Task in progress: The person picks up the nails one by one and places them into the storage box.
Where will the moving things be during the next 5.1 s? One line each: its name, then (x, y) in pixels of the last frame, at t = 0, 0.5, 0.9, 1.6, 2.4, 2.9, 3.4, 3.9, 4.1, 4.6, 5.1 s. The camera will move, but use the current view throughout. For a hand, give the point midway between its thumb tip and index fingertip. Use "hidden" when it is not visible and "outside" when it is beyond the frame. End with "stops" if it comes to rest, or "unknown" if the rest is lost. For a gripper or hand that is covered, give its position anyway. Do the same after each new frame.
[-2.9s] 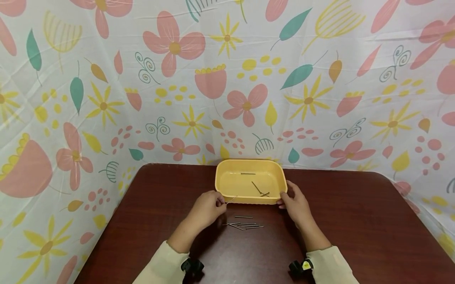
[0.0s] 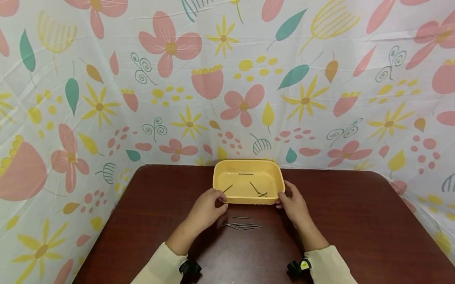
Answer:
metal nail: (235, 227) (235, 227) (235, 227) (235, 228) (236, 226) (237, 215) (235, 194) (232, 184) hidden hidden hidden
left hand: (234, 205) (236, 223) (236, 227) (235, 228) (237, 224) (237, 215) (235, 198) (234, 188) (235, 184) (234, 182) (234, 187)

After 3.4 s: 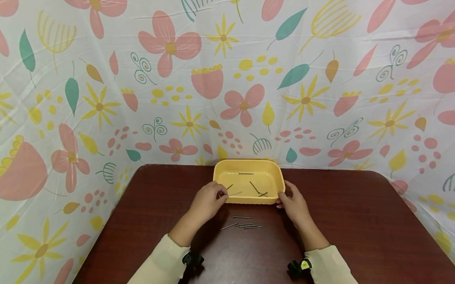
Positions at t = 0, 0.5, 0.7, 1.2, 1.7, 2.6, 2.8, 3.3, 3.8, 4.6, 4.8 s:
metal nail: (235, 194) (232, 183) hidden hidden hidden hidden hidden hidden hidden hidden hidden
left hand: (235, 198) (234, 188) (235, 183) (234, 182) (234, 187) (239, 207) (241, 210) (245, 216) stops

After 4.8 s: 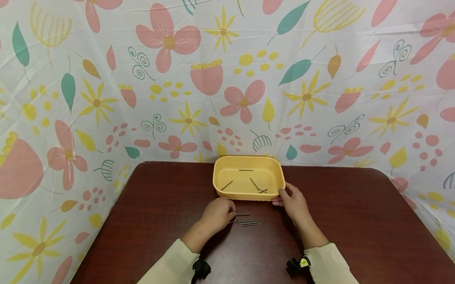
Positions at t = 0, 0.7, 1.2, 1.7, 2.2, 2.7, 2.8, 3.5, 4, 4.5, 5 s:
metal nail: (242, 214) (242, 204) (239, 191) (237, 183) (229, 187) stops
left hand: (242, 214) (243, 205) (239, 195) (236, 187) (235, 172) (234, 175) (234, 175) (236, 188) (239, 212) (237, 224) (232, 225)

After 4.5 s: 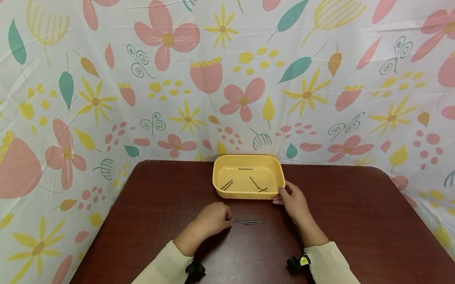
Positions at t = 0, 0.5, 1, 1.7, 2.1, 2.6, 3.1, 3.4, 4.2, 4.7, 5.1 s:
metal nail: (232, 220) (232, 221) (232, 221) (229, 209) (229, 193) (228, 176) (226, 173) (232, 186) stops
left hand: (237, 223) (232, 224) (232, 224) (233, 213) (233, 198) (232, 182) (231, 177) (232, 169) (232, 170) (235, 175) (240, 188)

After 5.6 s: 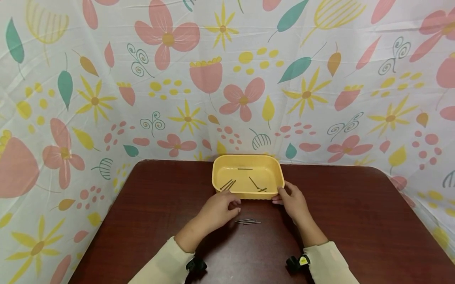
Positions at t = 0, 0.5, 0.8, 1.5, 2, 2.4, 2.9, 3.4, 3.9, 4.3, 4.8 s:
metal nail: (244, 220) (244, 220) (244, 220) (248, 219) (248, 219) (247, 219) (248, 219) (247, 212) (241, 193) (234, 181) (227, 172)
left hand: (248, 207) (249, 217) (249, 219) (247, 221) (246, 221) (247, 221) (247, 220) (248, 214) (245, 198) (238, 186) (232, 177)

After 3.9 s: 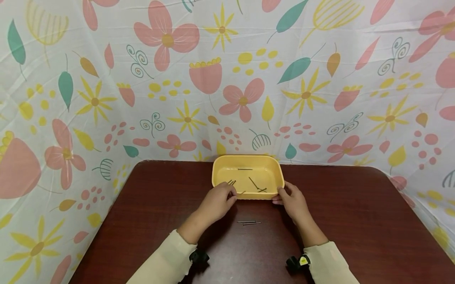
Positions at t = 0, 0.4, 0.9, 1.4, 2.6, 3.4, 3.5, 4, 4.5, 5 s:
metal nail: (241, 193) (234, 181) (227, 172) (226, 172) (232, 185) stops
left hand: (244, 198) (238, 187) (232, 177) (230, 173) (234, 177) (244, 199) (247, 203) (253, 219) (255, 223) (253, 224)

